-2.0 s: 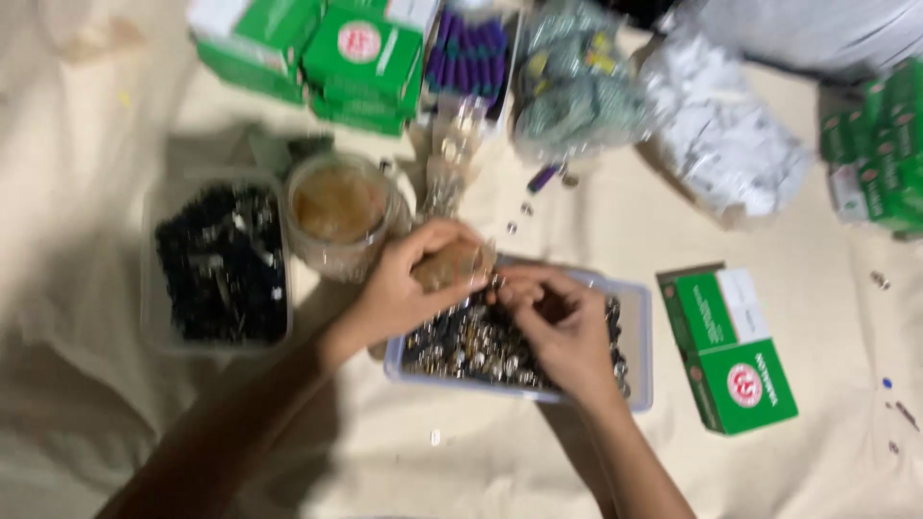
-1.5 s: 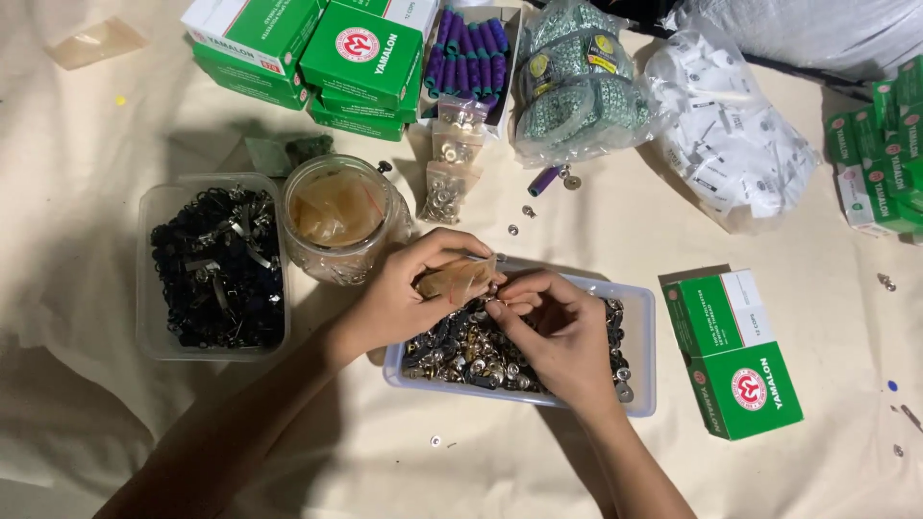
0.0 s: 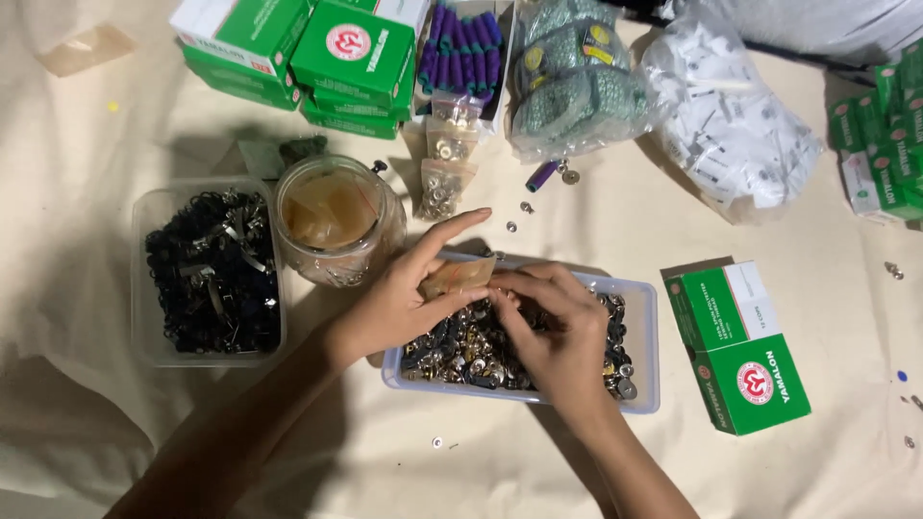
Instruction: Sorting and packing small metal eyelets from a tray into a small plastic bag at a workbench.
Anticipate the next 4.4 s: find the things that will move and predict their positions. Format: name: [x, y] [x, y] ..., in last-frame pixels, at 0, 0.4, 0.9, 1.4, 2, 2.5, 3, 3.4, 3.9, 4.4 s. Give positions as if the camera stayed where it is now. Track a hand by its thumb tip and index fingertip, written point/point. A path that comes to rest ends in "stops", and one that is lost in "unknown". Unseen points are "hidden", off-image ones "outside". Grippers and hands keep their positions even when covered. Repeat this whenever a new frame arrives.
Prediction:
small brownish plastic bag: [459, 277] [441, 253] [445, 259] [471, 280] [463, 299] [462, 298] [452, 264] [444, 264] [430, 276] [442, 248]
small metal eyelet: hidden hidden hidden [514, 284] [504, 301] [493, 297] hidden hidden hidden hidden
left hand: [479, 294]/[485, 211] [451, 264]/[466, 205] [463, 279]/[476, 215] [481, 305]/[508, 249] [491, 319]/[499, 269] [493, 321]/[506, 269] [467, 278]/[485, 260] [424, 262]/[473, 227] [446, 294]/[452, 265] [461, 285]/[480, 227]
right hand: [491, 290]/[491, 278] [479, 310]/[455, 302] [467, 314]/[456, 306] [525, 283]/[514, 270] [499, 310]/[506, 286] [508, 309]/[511, 294] [555, 316]/[554, 298] [537, 334]/[536, 312] [545, 345]/[514, 320] [504, 346]/[499, 331]

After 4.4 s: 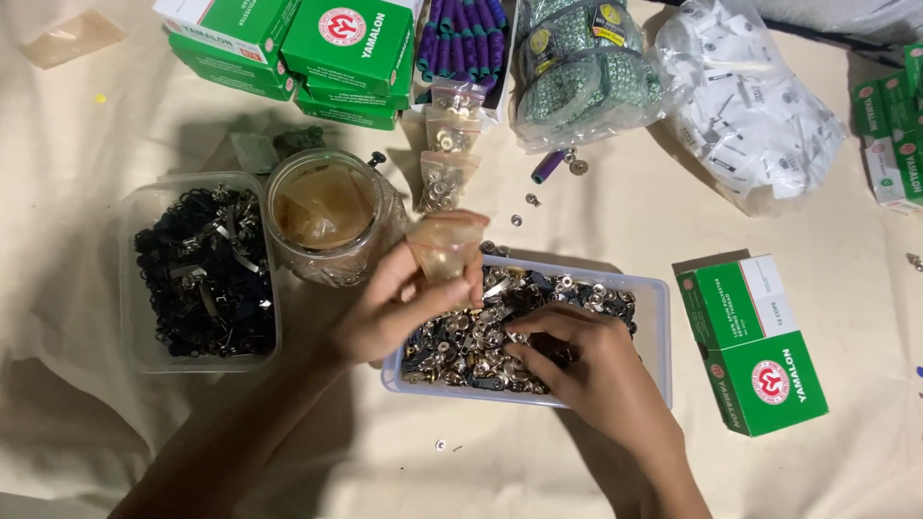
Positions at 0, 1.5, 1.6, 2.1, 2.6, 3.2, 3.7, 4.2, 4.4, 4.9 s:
small brownish plastic bag: [443, 249] [479, 323] [478, 323] [477, 312] [485, 313] [484, 316] [482, 317] [468, 278] [469, 278] [474, 286]
small metal eyelet: [515, 337] [520, 319] [519, 323] [531, 308] [536, 311] [525, 316] hidden hidden hidden hidden
left hand: [463, 289]/[483, 227] [495, 327]/[507, 314] [498, 330]/[506, 317] [509, 339]/[511, 291] [510, 337]/[510, 296] [512, 350]/[525, 289] [510, 350]/[511, 296] [477, 288]/[495, 275] [477, 288]/[497, 272] [484, 300]/[504, 277]
right hand: [509, 350]/[503, 333] [523, 330]/[512, 305] [516, 331]/[504, 310] [542, 312]/[537, 292] [542, 322]/[552, 309] [535, 327]/[540, 316] [528, 334]/[508, 313] [504, 377]/[518, 342] [504, 379]/[512, 346] [542, 339]/[525, 326]

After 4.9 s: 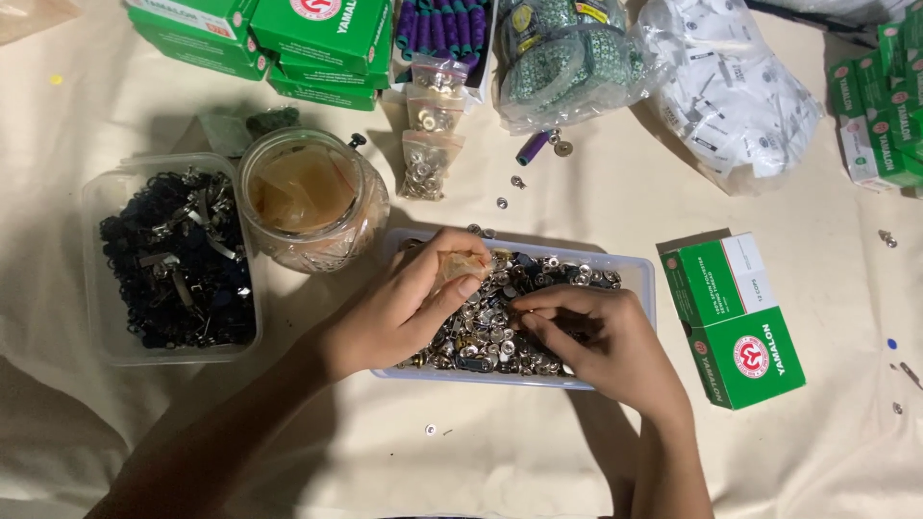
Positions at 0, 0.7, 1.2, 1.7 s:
small brownish plastic bag: [461, 267] [461, 301] [457, 299] [463, 292]
small metal eyelet: hidden [500, 310] [501, 313] [517, 299]
left hand: [472, 280]/[492, 256] [489, 320]/[492, 292] [493, 327]/[495, 294] [480, 319]/[497, 280]
right hand: [530, 319]/[514, 306] [509, 324]/[500, 291] [509, 323]/[497, 306] [532, 304]/[532, 294]

